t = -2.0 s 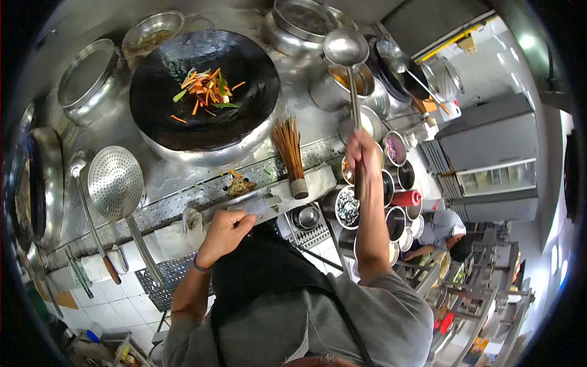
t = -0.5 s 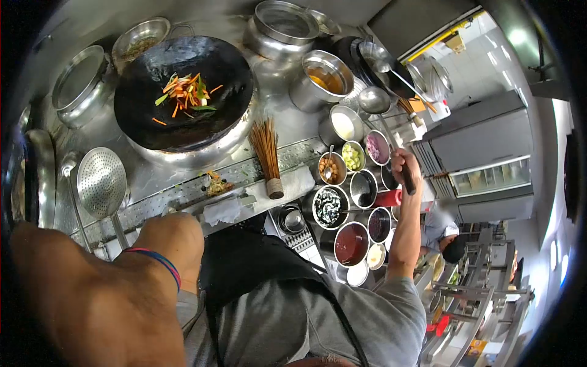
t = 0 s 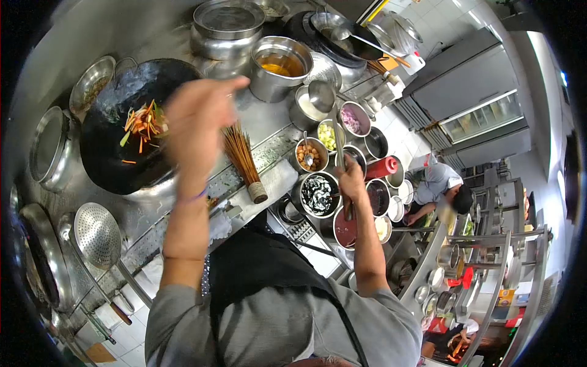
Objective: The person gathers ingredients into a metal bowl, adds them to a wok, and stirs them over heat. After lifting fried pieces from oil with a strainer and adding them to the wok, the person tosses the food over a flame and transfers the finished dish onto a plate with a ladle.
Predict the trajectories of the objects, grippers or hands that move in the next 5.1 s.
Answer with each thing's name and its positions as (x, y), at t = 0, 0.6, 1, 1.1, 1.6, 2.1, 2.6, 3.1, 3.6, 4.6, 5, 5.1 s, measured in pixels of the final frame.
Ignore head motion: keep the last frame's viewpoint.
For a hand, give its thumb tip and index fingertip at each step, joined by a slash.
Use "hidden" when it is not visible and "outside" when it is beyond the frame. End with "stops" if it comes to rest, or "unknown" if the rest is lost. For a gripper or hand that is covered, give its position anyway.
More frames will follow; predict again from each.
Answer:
left hand: (233, 90)/(238, 113) (295, 123)/(303, 112) (292, 126)/(300, 112) (291, 126)/(300, 111) (291, 125)/(300, 112) (291, 127)/(300, 112) (292, 125)/(299, 112) (289, 125)/(298, 112) (290, 126)/(299, 113) (268, 230)/(270, 230) (257, 217)/(260, 217) (256, 215)/(259, 216)
right hand: (339, 167)/(340, 158) (326, 173)/(332, 160) (328, 177)/(332, 164) (327, 175)/(332, 162) (325, 176)/(332, 164) (323, 175)/(330, 163) (326, 173)/(334, 163) (325, 170)/(324, 166) (328, 162)/(326, 167) (336, 163)/(335, 154) (345, 156)/(346, 162) (349, 156)/(349, 160)

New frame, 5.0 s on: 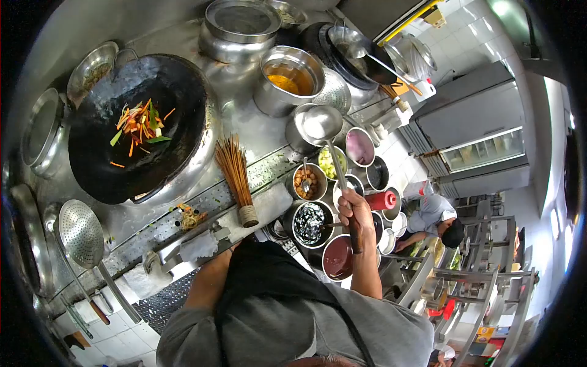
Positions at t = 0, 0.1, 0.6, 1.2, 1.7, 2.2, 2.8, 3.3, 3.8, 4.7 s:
long-handled steel ladle: (323, 124) (329, 121) (338, 113) (320, 123) (339, 118) (334, 121) (188, 99) (128, 83) (138, 107) (120, 116)
left hand: (245, 233)/(248, 233) (244, 231)/(248, 232) (243, 234)/(245, 235) (258, 246)/(258, 244) (253, 258)/(257, 252) (164, 224)/(155, 207) (161, 195)/(154, 194) (162, 205)/(156, 213) (163, 203)/(157, 211) (249, 258)/(247, 253)
right hand: (346, 192)/(346, 198) (350, 192)/(350, 196) (357, 195)/(355, 187) (344, 190)/(343, 194) (358, 198)/(355, 200) (360, 209)/(357, 210) (261, 213)/(253, 200) (204, 202)/(190, 185) (196, 182)/(201, 189) (180, 179)/(179, 166)

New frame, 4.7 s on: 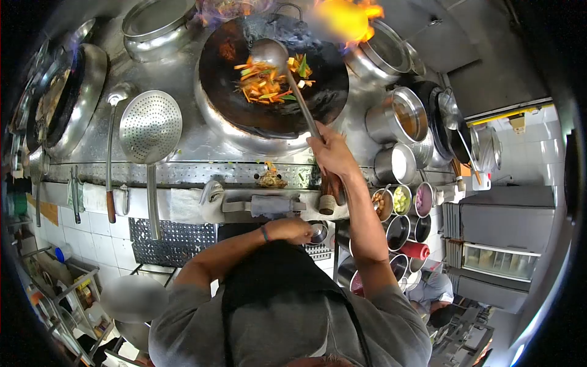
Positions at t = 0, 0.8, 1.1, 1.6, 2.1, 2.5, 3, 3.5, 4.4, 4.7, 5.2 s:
long-handled steel ladle: (271, 58) (292, 72) (324, 53) (288, 45) (273, 99) (301, 72) (288, 75) stops
wire mesh strainer: (51, 99) (51, 99) (51, 99) (51, 99) (51, 99) (51, 99) (51, 99) (51, 99) (52, 97) (61, 91) (69, 31)
left hand: (306, 239)/(305, 234) (310, 215)/(306, 215) (304, 214)/(299, 214) (246, 228)/(241, 226) (211, 241)/(206, 241) (208, 240)/(209, 241) (212, 286)/(213, 288) (182, 283)/(184, 284) (120, 244)/(121, 241) (116, 218)/(118, 216) (125, 201)/(125, 197)
right hand: (314, 143)/(314, 132) (344, 159)/(345, 139) (346, 142)/(350, 124) (318, 128)/(323, 109) (354, 192)/(352, 172) (340, 165)/(343, 147) (304, 180)/(302, 167) (140, 245)/(133, 238) (42, 169)/(39, 156) (54, 138)/(52, 122) (43, 132)/(46, 115)

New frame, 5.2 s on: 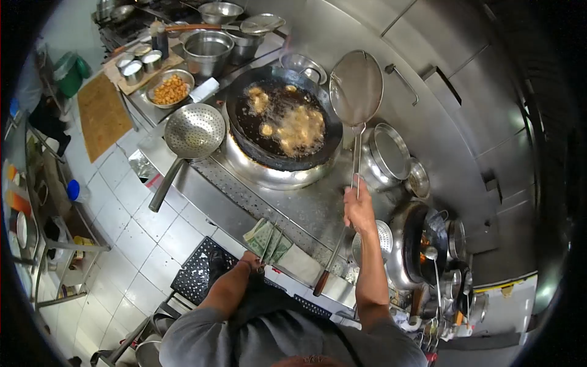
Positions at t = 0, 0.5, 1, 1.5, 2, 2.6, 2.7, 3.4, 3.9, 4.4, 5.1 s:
wire mesh strainer: (356, 88) (329, 131) (292, 124) (294, 109) (312, 95) (311, 109) (303, 106) (312, 103) (298, 77) (327, 115) (282, 99)
perforated steel skimmer: (194, 131) (194, 131) (194, 131) (194, 131) (194, 131) (195, 131) (195, 132) (224, 96) (253, 99) (232, 92) (206, 96)
golden fried pieces: (295, 127) (295, 127) (272, 119) (288, 121) (290, 125) (290, 125) (290, 125) (307, 112) (276, 105) (242, 109) (213, 115)
left hand: (267, 261)/(264, 256) (269, 260)/(265, 257) (202, 273)/(200, 271) (202, 302)/(201, 304) (154, 232)/(154, 232) (191, 196)/(191, 197) (197, 189)/(200, 190) (224, 199)/(218, 192) (256, 172)/(253, 174) (231, 173)/(229, 176) (211, 180)/(211, 181)
right hand: (351, 189)/(354, 175) (316, 196)/(315, 188) (317, 190)/(307, 181) (318, 191)/(313, 183) (330, 183)/(329, 170) (318, 172)/(315, 163) (315, 166)/(312, 160) (332, 185)/(328, 174) (328, 191)/(326, 174) (326, 181)/(324, 175) (309, 158)/(302, 152)

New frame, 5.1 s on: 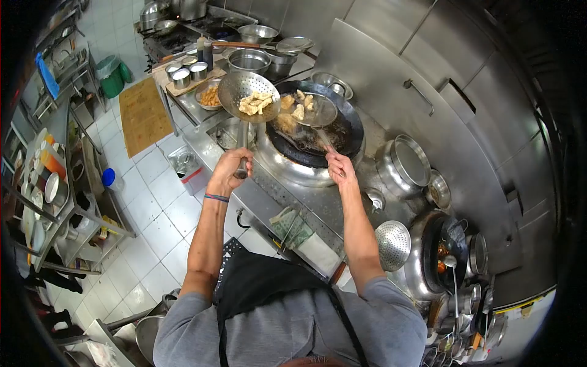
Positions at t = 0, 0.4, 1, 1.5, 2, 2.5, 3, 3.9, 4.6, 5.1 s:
wire mesh strainer: (312, 110) (326, 108) (316, 77) (360, 111) (335, 118) (352, 106) (317, 116) (285, 81) (340, 126) (304, 122)
perforated steel skimmer: (249, 96) (261, 97) (285, 102) (251, 94) (257, 99) (247, 101) (239, 134) (248, 131) (236, 128) (237, 130)
golden fried pieces: (256, 103) (266, 104) (290, 109) (253, 101) (260, 106) (251, 108) (242, 140) (252, 137) (240, 133) (240, 135)
left hand: (249, 152)/(249, 153) (259, 149)/(259, 153) (279, 151)/(277, 152) (249, 151)/(247, 153) (251, 153)/(250, 156) (243, 162)/(242, 161) (236, 196)/(235, 192) (241, 190)/(240, 188) (232, 175)/(232, 177) (222, 178)/(231, 183)
right hand: (332, 152)/(325, 147) (341, 160)/(337, 153) (341, 169)/(341, 156) (354, 170)/(356, 160) (349, 170)/(346, 164) (352, 176)/(355, 165) (340, 194)/(338, 182) (317, 169)/(314, 157) (342, 179)/(342, 170) (329, 175)/(324, 165)

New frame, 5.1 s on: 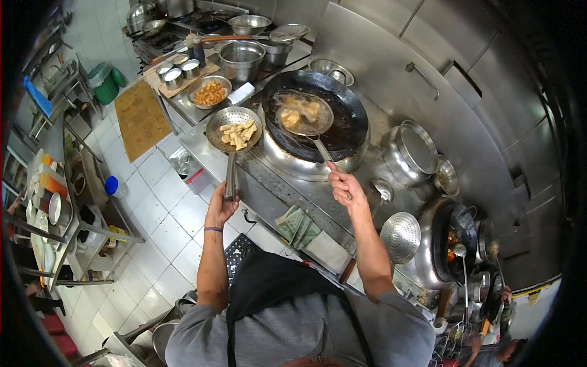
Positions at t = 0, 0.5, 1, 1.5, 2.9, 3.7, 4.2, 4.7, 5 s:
wire mesh strainer: (305, 115) (311, 108) (325, 110) (315, 115) (322, 121) stops
perforated steel skimmer: (234, 130) (234, 130) (234, 127) (224, 130) (388, 136) (481, 212) (372, 38) (241, 130) (238, 132)
golden fried pieces: (238, 135) (238, 134) (238, 132) (229, 134) (381, 133) (451, 248) stops
left hand: (223, 182)/(232, 187) (212, 201)/(221, 204) (235, 178)/(241, 180) (233, 187)/(230, 189) (338, 206)/(343, 202) (444, 237)/(445, 228) (359, 149)/(355, 145) (223, 174)/(221, 176) (223, 176)/(224, 179)
right hand: (335, 172)/(328, 162) (333, 180)/(328, 170) (342, 182)/(342, 172) (339, 183)/(345, 174) (393, 257)/(403, 250) (390, 298)/(395, 293) (394, 294)/(397, 289) (362, 274)/(365, 267) (339, 293)/(344, 287)

